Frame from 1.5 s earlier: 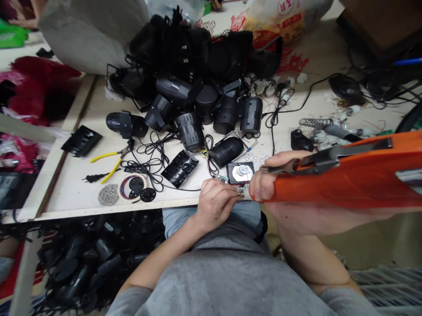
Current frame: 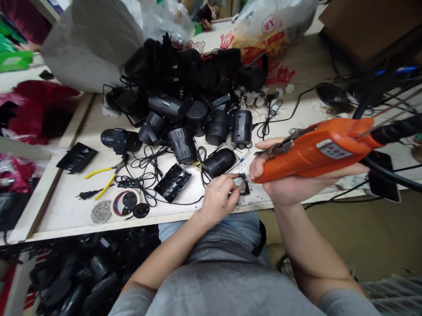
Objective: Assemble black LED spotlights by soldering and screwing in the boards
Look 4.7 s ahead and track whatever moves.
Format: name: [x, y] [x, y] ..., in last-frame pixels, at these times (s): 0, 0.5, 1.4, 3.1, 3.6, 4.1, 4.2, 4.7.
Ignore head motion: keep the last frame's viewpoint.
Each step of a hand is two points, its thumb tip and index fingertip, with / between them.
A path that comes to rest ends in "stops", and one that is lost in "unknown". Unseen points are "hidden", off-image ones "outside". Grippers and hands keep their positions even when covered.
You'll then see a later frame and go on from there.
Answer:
orange electric screwdriver: [313, 153] [307, 154] hidden [273, 158] [243, 163] [284, 123] [287, 114] [287, 114]
white round LED board with wires: [239, 183] [239, 183] [237, 183] [230, 185] [233, 184] [237, 184] [237, 183] [231, 183]
left hand: [240, 186]/[237, 192] [239, 186]/[237, 192] [237, 186]/[236, 189] [233, 187]/[232, 181] [231, 187]/[230, 177] [238, 186]/[238, 178] [238, 186]/[237, 178] [231, 183]/[234, 176]
right hand: [371, 168]/[266, 148] [363, 163]/[260, 151] unknown

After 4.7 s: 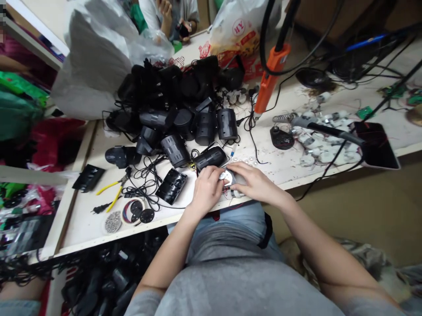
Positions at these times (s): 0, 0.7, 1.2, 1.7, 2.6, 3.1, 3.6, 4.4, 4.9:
white round LED board with wires: [226, 178] [203, 176] [197, 177] [194, 177] [194, 176] [199, 178] [201, 178] [198, 184] [200, 186]
dark gray rectangular holder block: [231, 180] [221, 182] [214, 180] [214, 180] [214, 180] [214, 180] [214, 180] [217, 183] [217, 185]
left hand: [224, 178]/[226, 171] [201, 177]/[200, 168] [196, 180]/[194, 170] [193, 180]/[186, 172] [193, 178]/[189, 176] [196, 179]/[191, 175] [196, 179]/[192, 175] [195, 185]/[195, 178] [196, 187]/[196, 180]
right hand: [231, 184]/[222, 168] [228, 180]/[221, 175] [209, 192]/[209, 193] [214, 198]/[219, 203] [227, 197]/[230, 203] [241, 190]/[237, 187] [311, 136]/[312, 115] [224, 189]/[220, 170] [221, 193]/[223, 174]

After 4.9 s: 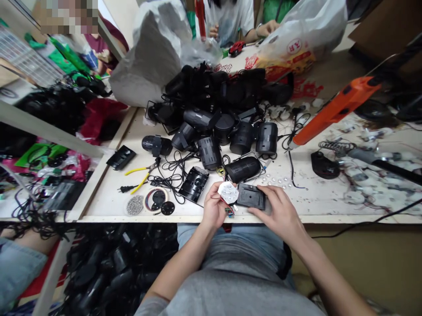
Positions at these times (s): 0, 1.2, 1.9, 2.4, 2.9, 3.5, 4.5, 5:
orange electric screwdriver: [335, 111] [335, 111] [335, 111] [335, 111] [357, 130] [332, 169] [326, 172] [305, 162]
white round LED board with wires: [228, 192] [229, 193] [260, 196] [258, 195] [255, 193] stops
dark gray rectangular holder block: [251, 197] [253, 196] [266, 200] [264, 195] [260, 197] stops
left hand: [225, 192]/[224, 185] [228, 191]/[227, 187] [259, 197]/[263, 192] [256, 197]/[261, 193] [260, 197]/[260, 185] [257, 196]/[258, 186] [257, 194]/[257, 188] [258, 194]/[254, 189]
right hand: [250, 206]/[255, 186] [251, 205]/[255, 184] [255, 202]/[258, 184] [264, 200]/[265, 182] [302, 145]/[330, 127] [373, 181]/[278, 160] [343, 173]/[288, 168] [341, 155]/[273, 160]

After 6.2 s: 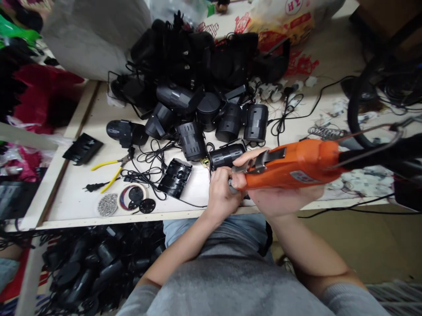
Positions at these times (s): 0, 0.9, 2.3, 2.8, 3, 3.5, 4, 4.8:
orange electric screwdriver: [290, 166] [271, 169] [368, 160] [347, 161] [339, 162] [321, 163] [310, 157] [326, 160]
left hand: [239, 188]/[237, 173] [237, 188]/[238, 172] [245, 187]/[239, 178] [246, 192]/[240, 177] [246, 192]/[240, 178] [246, 192]/[240, 180] [246, 191]/[240, 180] [244, 188]/[244, 179]
right hand: [337, 169]/[252, 163] [319, 166]/[242, 168] outside/[268, 160] unknown

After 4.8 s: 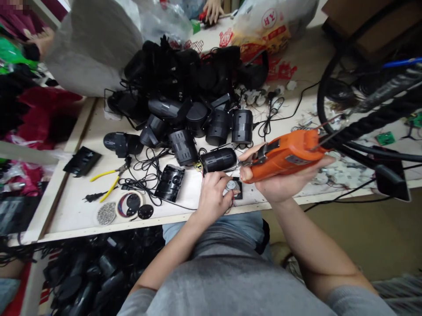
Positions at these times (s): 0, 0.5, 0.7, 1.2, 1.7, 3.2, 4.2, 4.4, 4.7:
orange electric screwdriver: hidden hidden hidden [285, 128] [246, 148] stops
white round LED board with wires: [231, 187] [223, 179] [204, 181] [199, 183] [201, 186] [227, 187] stops
dark gray rectangular holder block: [237, 189] [237, 189] [237, 189] [237, 189] [237, 189] [227, 189] stops
black perforated round disc: [145, 212] [145, 212] [145, 212] [145, 212] [145, 212] [145, 213] [150, 213] [148, 214] [152, 203]
left hand: [235, 189]/[234, 180] [232, 184]/[226, 176] [204, 178]/[206, 171] [195, 182]/[200, 175] [198, 184]/[202, 177] [138, 211]/[142, 207] [145, 207]/[148, 206] [142, 208]/[142, 209] [146, 197]/[141, 199]
right hand: [343, 152]/[248, 164] [315, 159]/[239, 165] [339, 151]/[245, 156] [347, 100]/[282, 116] [276, 156]/[280, 146] [234, 196]/[229, 178] [260, 192]/[261, 192] [265, 192]/[265, 191] [295, 168]/[308, 158]

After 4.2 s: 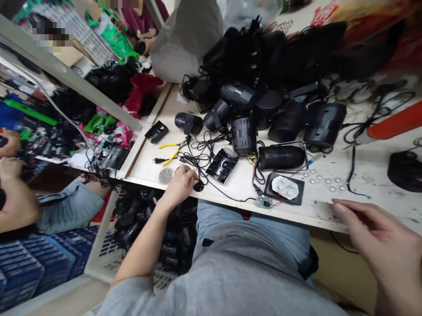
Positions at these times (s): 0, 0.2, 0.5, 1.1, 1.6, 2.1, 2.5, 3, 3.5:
black perforated round disc: [198, 185] [197, 185] [208, 175] [262, 172] [270, 175] [287, 196] [283, 199] [286, 198] [288, 198]
left hand: [196, 179]/[198, 180] [194, 179]/[193, 180] [206, 168]/[200, 169] [267, 175]/[256, 177] [272, 179]/[268, 177] [287, 194]/[282, 200] [280, 197]/[274, 201] [284, 195]/[278, 200] [288, 197]/[279, 201]
right hand: [337, 204]/[335, 205] [344, 206]/[341, 206] outside outside [392, 181]/[403, 177] unknown

